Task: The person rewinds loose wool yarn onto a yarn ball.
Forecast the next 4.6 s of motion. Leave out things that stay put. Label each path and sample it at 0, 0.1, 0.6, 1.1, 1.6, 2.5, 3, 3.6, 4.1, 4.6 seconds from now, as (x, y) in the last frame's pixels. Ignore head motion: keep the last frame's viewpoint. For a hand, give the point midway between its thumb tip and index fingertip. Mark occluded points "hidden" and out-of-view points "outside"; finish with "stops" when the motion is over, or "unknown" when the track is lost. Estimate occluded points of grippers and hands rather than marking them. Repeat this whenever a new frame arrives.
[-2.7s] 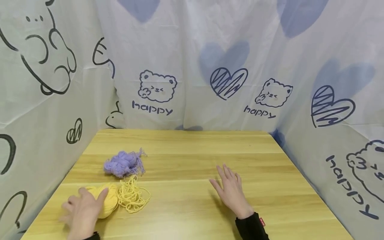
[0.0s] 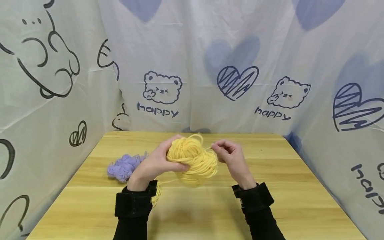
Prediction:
yellow yarn ball: (193, 159) (194, 159) (191, 140) (182, 131) (197, 150) (200, 161) (195, 141) (191, 136) (197, 158) (196, 153)
left hand: (189, 158) (189, 157) (185, 137) (179, 134) (191, 154) (193, 163) (188, 140) (186, 141) (192, 162) (189, 155)
right hand: (211, 149) (209, 149) (202, 159) (196, 163) (215, 155) (210, 153) (206, 159) (204, 163) (214, 153) (208, 158)

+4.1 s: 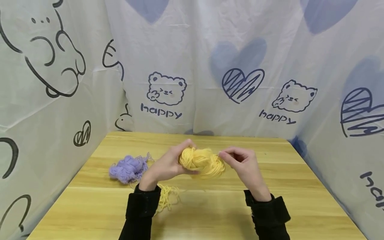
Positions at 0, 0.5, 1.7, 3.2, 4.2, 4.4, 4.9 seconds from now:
yellow yarn ball: (202, 161) (200, 156) (203, 159) (201, 144) (201, 153) (194, 140) (193, 136)
left hand: (196, 165) (194, 158) (197, 162) (194, 148) (195, 151) (188, 137) (188, 141)
right hand: (219, 156) (212, 161) (221, 159) (209, 168) (211, 160) (205, 164) (202, 170)

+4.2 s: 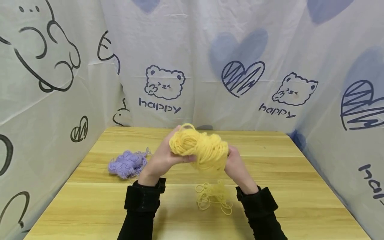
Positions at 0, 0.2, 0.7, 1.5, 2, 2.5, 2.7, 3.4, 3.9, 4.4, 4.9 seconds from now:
yellow yarn ball: (200, 148) (193, 135) (192, 131) (210, 163) (202, 142) (195, 133) (202, 142) (205, 158) (189, 128) (186, 127) (202, 148)
left hand: (195, 146) (187, 133) (187, 136) (204, 162) (195, 142) (190, 133) (198, 142) (200, 156) (181, 129) (182, 128) (197, 148)
right hand: (210, 155) (205, 159) (202, 165) (220, 150) (215, 159) (208, 164) (215, 162) (216, 155) (204, 162) (207, 168) (218, 162)

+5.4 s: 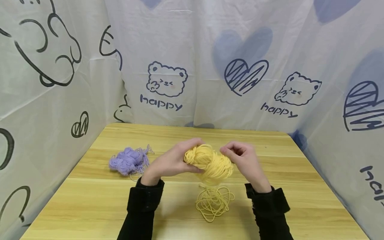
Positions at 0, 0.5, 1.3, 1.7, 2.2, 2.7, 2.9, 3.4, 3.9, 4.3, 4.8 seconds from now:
yellow yarn ball: (209, 163) (201, 142) (197, 135) (206, 154) (211, 164) (204, 146) (197, 133) (201, 138) (213, 164) (213, 163) (208, 150)
left hand: (204, 161) (195, 139) (192, 135) (202, 154) (204, 164) (196, 144) (190, 132) (196, 138) (209, 163) (204, 160) (198, 152)
right hand: (220, 152) (209, 157) (214, 167) (226, 158) (216, 154) (212, 158) (206, 162) (213, 169) (224, 156) (219, 155) (231, 150)

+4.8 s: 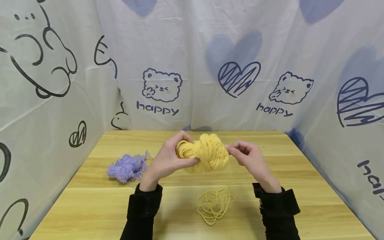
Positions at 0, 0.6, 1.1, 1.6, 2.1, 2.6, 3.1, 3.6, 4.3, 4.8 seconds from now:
yellow yarn ball: (203, 153) (193, 136) (190, 131) (199, 167) (196, 147) (193, 134) (197, 152) (200, 154) (194, 135) (201, 164)
left hand: (194, 154) (186, 136) (182, 132) (192, 161) (190, 147) (184, 135) (189, 149) (194, 155) (186, 134) (193, 161)
right hand: (227, 151) (214, 162) (196, 177) (223, 160) (216, 158) (198, 171) (215, 166) (224, 154) (200, 170) (223, 159)

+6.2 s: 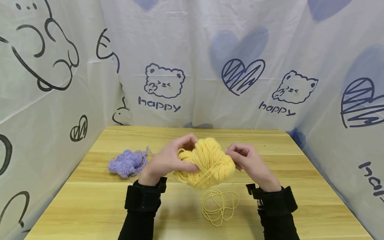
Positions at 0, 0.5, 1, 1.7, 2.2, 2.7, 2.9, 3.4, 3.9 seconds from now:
yellow yarn ball: (205, 163) (201, 143) (199, 134) (206, 159) (199, 137) (201, 143) (205, 158) (203, 149) (200, 135)
left hand: (198, 159) (194, 144) (190, 134) (198, 159) (192, 137) (191, 141) (197, 155) (196, 149) (191, 136)
right hand: (225, 157) (220, 158) (206, 170) (226, 154) (212, 167) (216, 167) (224, 158) (223, 154) (206, 166)

